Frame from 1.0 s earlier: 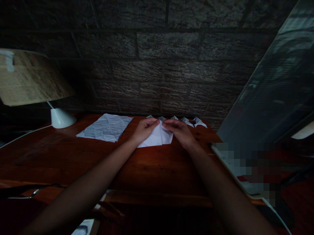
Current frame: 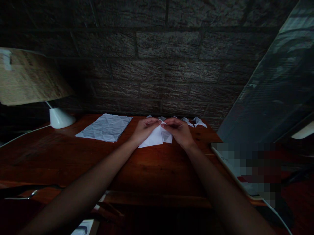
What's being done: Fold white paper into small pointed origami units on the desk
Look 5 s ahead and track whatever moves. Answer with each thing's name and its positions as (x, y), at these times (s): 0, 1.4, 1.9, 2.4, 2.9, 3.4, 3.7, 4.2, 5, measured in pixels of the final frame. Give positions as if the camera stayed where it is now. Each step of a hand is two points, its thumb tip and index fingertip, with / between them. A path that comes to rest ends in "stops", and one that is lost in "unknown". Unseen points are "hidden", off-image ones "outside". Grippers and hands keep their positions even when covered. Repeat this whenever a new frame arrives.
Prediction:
partly folded white paper: (158, 135) (158, 134) (158, 134) (160, 130) (162, 128) (161, 128) (161, 127) (160, 129) (161, 131)
right hand: (162, 125)/(164, 123) (161, 124)/(162, 123) (161, 125)/(161, 124) (163, 125)/(163, 125) (164, 124)/(165, 122) (165, 124)/(165, 122) (165, 124)/(165, 122) (164, 123)/(164, 122) (169, 116)/(167, 121)

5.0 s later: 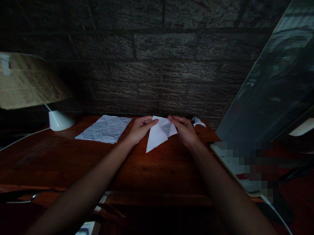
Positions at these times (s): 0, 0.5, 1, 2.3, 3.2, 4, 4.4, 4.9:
left hand: (159, 120)/(159, 121) (155, 117)/(154, 119) (158, 119)/(157, 122) (160, 123)/(159, 122) (154, 115)/(156, 121) (161, 124)/(160, 124) (163, 129)/(161, 123) (160, 124)/(160, 121)
right hand: (168, 117)/(166, 121) (171, 113)/(164, 123) (165, 121)/(164, 123) (161, 125)/(161, 126) (162, 125)/(162, 126) (164, 123)/(162, 124) (161, 126)/(161, 127) (164, 122)/(162, 124)

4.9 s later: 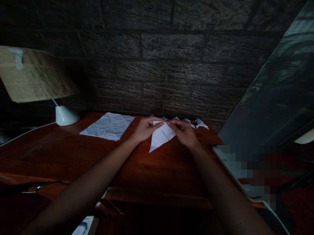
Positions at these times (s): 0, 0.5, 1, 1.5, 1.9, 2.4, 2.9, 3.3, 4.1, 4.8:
partly folded white paper: (161, 134) (164, 133) (166, 133) (165, 134) (162, 133) (161, 133) (162, 134) (164, 138) (167, 131) (167, 136)
right hand: (167, 122)/(165, 124) (170, 120)/(168, 122) (170, 120)/(169, 121) (168, 123)/(168, 121) (166, 125)/(167, 122) (165, 124)/(166, 123) (166, 123)/(167, 124) (167, 123)/(164, 125) (169, 120)/(167, 123) (164, 132)/(165, 131)

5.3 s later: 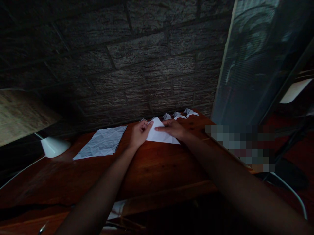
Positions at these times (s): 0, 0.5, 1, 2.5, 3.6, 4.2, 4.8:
partly folded white paper: (159, 132) (160, 138) (159, 138) (160, 124) (164, 129) (164, 133) (163, 132)
left hand: (152, 122)/(151, 128) (157, 125)/(157, 125) (155, 121)/(154, 128) (151, 122)/(151, 121) (157, 123)/(158, 132) (159, 127)/(156, 134) (156, 123)/(156, 130)
right hand: (154, 128)/(156, 129) (156, 136)/(156, 136) (153, 136)/(156, 136) (162, 114)/(164, 125) (159, 115)/(160, 123) (159, 119)/(160, 118) (161, 115)/(162, 118)

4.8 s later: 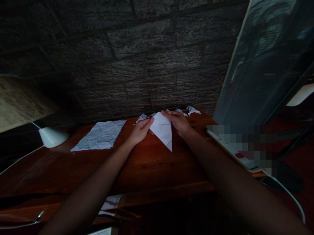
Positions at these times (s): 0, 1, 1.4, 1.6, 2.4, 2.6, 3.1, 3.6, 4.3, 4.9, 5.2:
partly folded white paper: (162, 129) (163, 128) (164, 127) (164, 127) (163, 127) (164, 127) (164, 126) (163, 127) (163, 129) (161, 128) (157, 123)
left hand: (155, 119)/(155, 127) (156, 121)/(154, 118) (157, 121)/(154, 119) (157, 121)/(154, 118) (151, 115)/(154, 121) (153, 119)/(155, 121) (153, 122)/(153, 121) (154, 121)/(154, 119) (154, 122)/(158, 123) (157, 122)/(158, 122) (152, 119)/(152, 119)
right hand: (161, 111)/(162, 114) (163, 108)/(162, 114) (164, 108)/(164, 114) (163, 108)/(163, 115) (165, 107)/(165, 115) (165, 107)/(166, 114) (166, 107)/(166, 113) (163, 108)/(163, 115) (159, 113)/(160, 119) (161, 107)/(158, 118) (159, 112)/(161, 113)

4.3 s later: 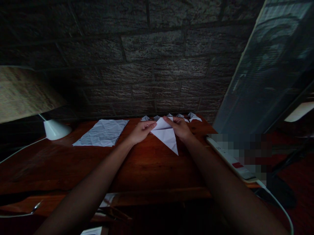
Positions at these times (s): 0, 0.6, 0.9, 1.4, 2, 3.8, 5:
partly folded white paper: (165, 133) (164, 132) (161, 126) (160, 127) (160, 127) (163, 128) (161, 133)
left hand: (158, 125)/(161, 127) (160, 126)/(161, 125) (156, 122)/(155, 122) (154, 120)/(156, 122) (153, 120)/(156, 122) (162, 129)/(157, 115) (155, 123)/(154, 119)

